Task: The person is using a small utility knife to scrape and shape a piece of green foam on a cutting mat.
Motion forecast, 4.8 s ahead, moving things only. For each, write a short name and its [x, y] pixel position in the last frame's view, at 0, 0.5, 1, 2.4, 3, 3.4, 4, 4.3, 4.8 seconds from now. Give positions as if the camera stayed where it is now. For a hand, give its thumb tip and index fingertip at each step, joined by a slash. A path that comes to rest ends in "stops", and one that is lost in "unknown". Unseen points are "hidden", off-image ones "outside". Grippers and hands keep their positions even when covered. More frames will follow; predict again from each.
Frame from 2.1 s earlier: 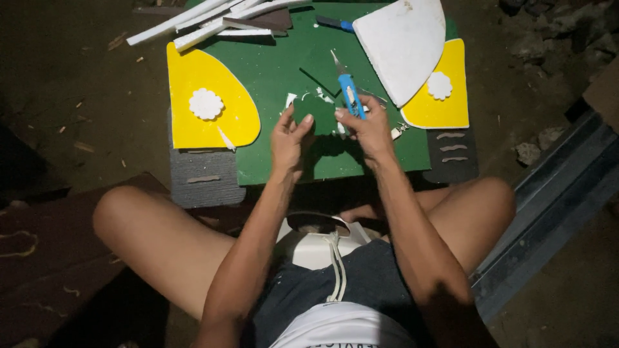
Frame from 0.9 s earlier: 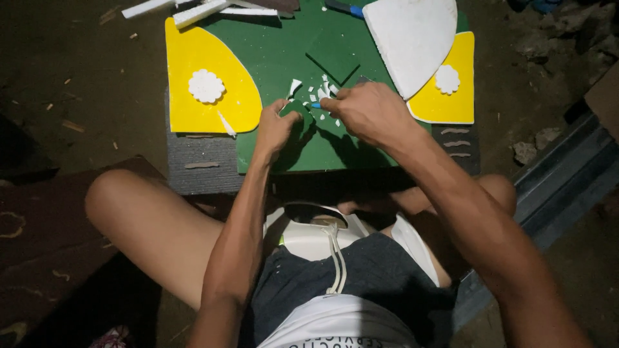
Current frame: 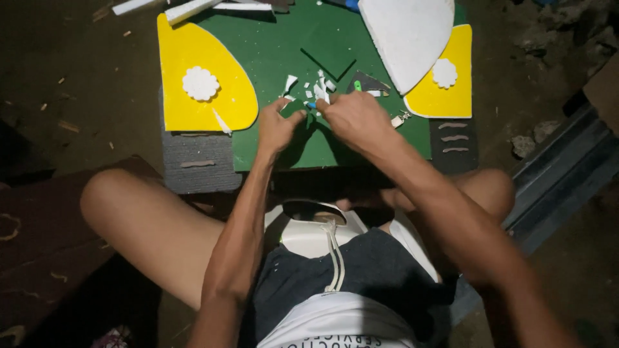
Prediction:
blue utility knife: [313, 104] [315, 103] [317, 105] [323, 109] [332, 103] [323, 110] [323, 111] [321, 113] [329, 103]
right hand: [334, 112]/[330, 111] [337, 120]/[334, 113] [336, 117]/[338, 120] [332, 115]/[327, 114] [339, 108]/[336, 110] [338, 111]/[332, 117] [340, 114]/[332, 122] [335, 117]/[330, 123] [345, 109]/[339, 114]

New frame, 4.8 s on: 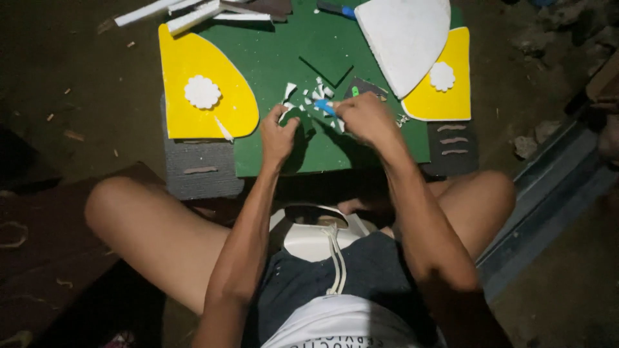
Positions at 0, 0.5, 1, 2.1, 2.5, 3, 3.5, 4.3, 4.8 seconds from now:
blue utility knife: [325, 107] [312, 103] [312, 111] [376, 87] [369, 89] [345, 108] [322, 122] [319, 117] [330, 111]
green scalloped foam piece: [297, 119] [296, 120] [296, 116] [333, 106] [331, 108] [303, 114] [302, 118] [301, 119] [307, 118]
left hand: [297, 118]/[293, 118] [296, 118]/[295, 117] [295, 116]/[293, 112] [292, 89]/[297, 95] [318, 106]/[308, 99] [293, 114]/[286, 104] [299, 119]/[293, 108] stops
right hand: [340, 112]/[335, 117] [323, 113]/[324, 116] [326, 117]/[330, 124] [356, 107]/[364, 99] [349, 108]/[356, 100] [347, 121]/[349, 110] [328, 132]/[328, 121] [325, 128]/[326, 118] [338, 123]/[336, 111]

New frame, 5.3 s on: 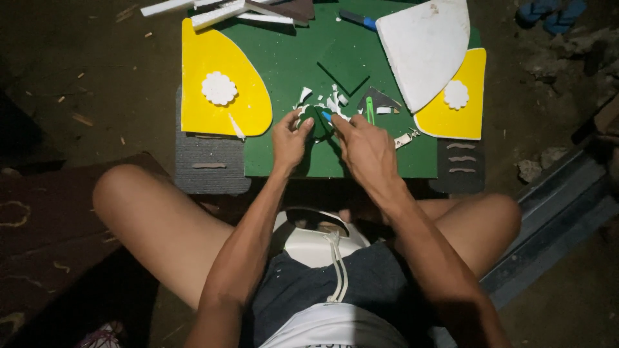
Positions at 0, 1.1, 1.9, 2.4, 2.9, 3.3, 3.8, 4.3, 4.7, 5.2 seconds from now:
blue utility knife: [327, 117] [326, 111] [341, 121] [328, 121] [327, 122] [328, 119] [326, 117] [329, 114] [347, 99] [325, 102]
right hand: [339, 134]/[334, 125] [339, 120]/[335, 119] [348, 134]/[346, 122] [337, 131]/[335, 122] [336, 133]/[334, 126] [335, 128]/[335, 122] [332, 127]/[331, 119] [341, 121]/[335, 116] [356, 113]/[352, 102] [336, 101]/[345, 108]

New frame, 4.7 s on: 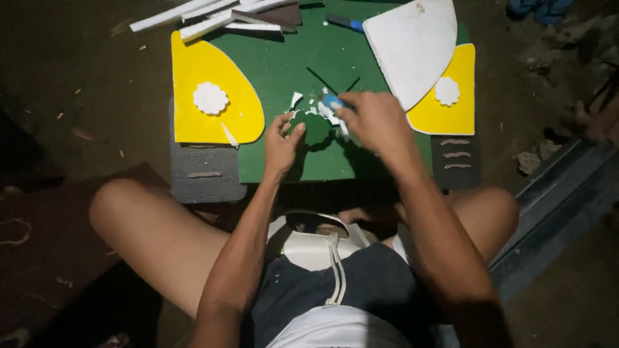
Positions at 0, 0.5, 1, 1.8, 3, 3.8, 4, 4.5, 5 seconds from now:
blue utility knife: [334, 102] [312, 107] [333, 74] [349, 112] [338, 117] [333, 120] [330, 117] [327, 119] [328, 123]
green scalloped foam piece: [311, 129] [308, 127] [309, 124] [321, 134] [300, 115] stops
right hand: [343, 115]/[339, 105] [323, 105]/[333, 111] [341, 77]/[353, 79] [341, 132]/[352, 120] [344, 134]/[340, 113] [341, 135]/[335, 118] [340, 133]/[333, 117] [336, 131]/[329, 119] [336, 139]/[335, 127]

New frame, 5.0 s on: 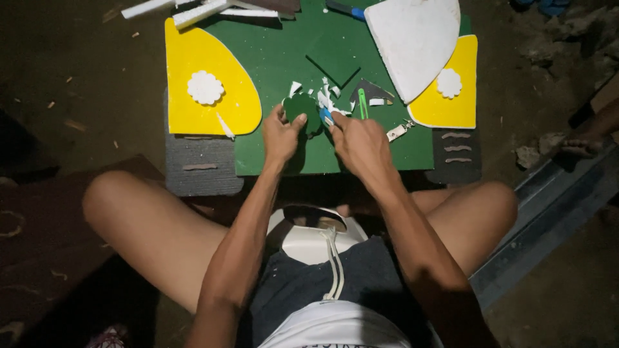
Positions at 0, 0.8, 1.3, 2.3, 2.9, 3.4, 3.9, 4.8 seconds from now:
blue utility knife: [326, 115] [329, 121] [333, 132] [333, 136] [334, 133] [335, 128] [325, 121] [322, 119]
green scalloped foam piece: [301, 109] [306, 104] [292, 88] [300, 82] [304, 84] [304, 85] [297, 82] [299, 83]
left hand: [305, 116]/[294, 103] [308, 116]/[300, 100] [291, 97]/[282, 77] [297, 93]/[294, 68] [301, 94]/[301, 68] [303, 96]/[298, 71] [293, 89]/[283, 71] [297, 93]/[288, 71]
right hand: [334, 132]/[333, 120] [337, 139]/[334, 127] [339, 153]/[339, 134] [339, 131]/[334, 124] [338, 124]/[335, 121] [339, 117]/[335, 116] [330, 139]/[333, 118] [327, 131]/[329, 114]

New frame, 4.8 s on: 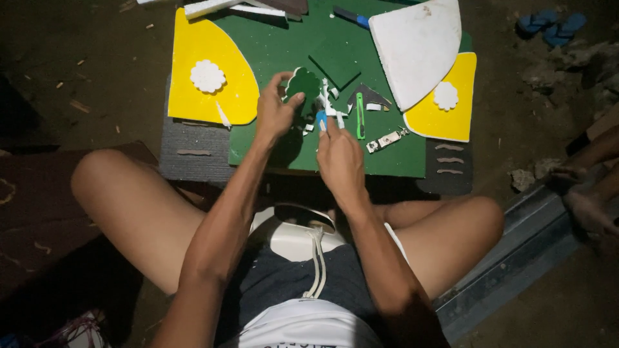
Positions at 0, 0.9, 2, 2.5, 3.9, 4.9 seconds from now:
blue utility knife: [322, 121] [327, 119] [324, 115] [309, 129] [324, 99] [301, 101]
green scalloped foam piece: [303, 86] [307, 85] [296, 77] [292, 77] [263, 60] [248, 83]
long white foam strip: [225, 3] [225, 3] [225, 3] [225, 3] [225, 3] [252, 9]
left hand: [301, 95]/[293, 74] [306, 95]/[298, 72] [291, 84]/[283, 71] [285, 82]/[278, 70] [268, 73]/[245, 57] [247, 93]/[238, 90]
right hand: [326, 133]/[329, 117] [329, 131]/[332, 119] [325, 126]/[332, 124] [314, 128]/[317, 123] [309, 116]/[325, 106] [264, 9]/[272, 9]

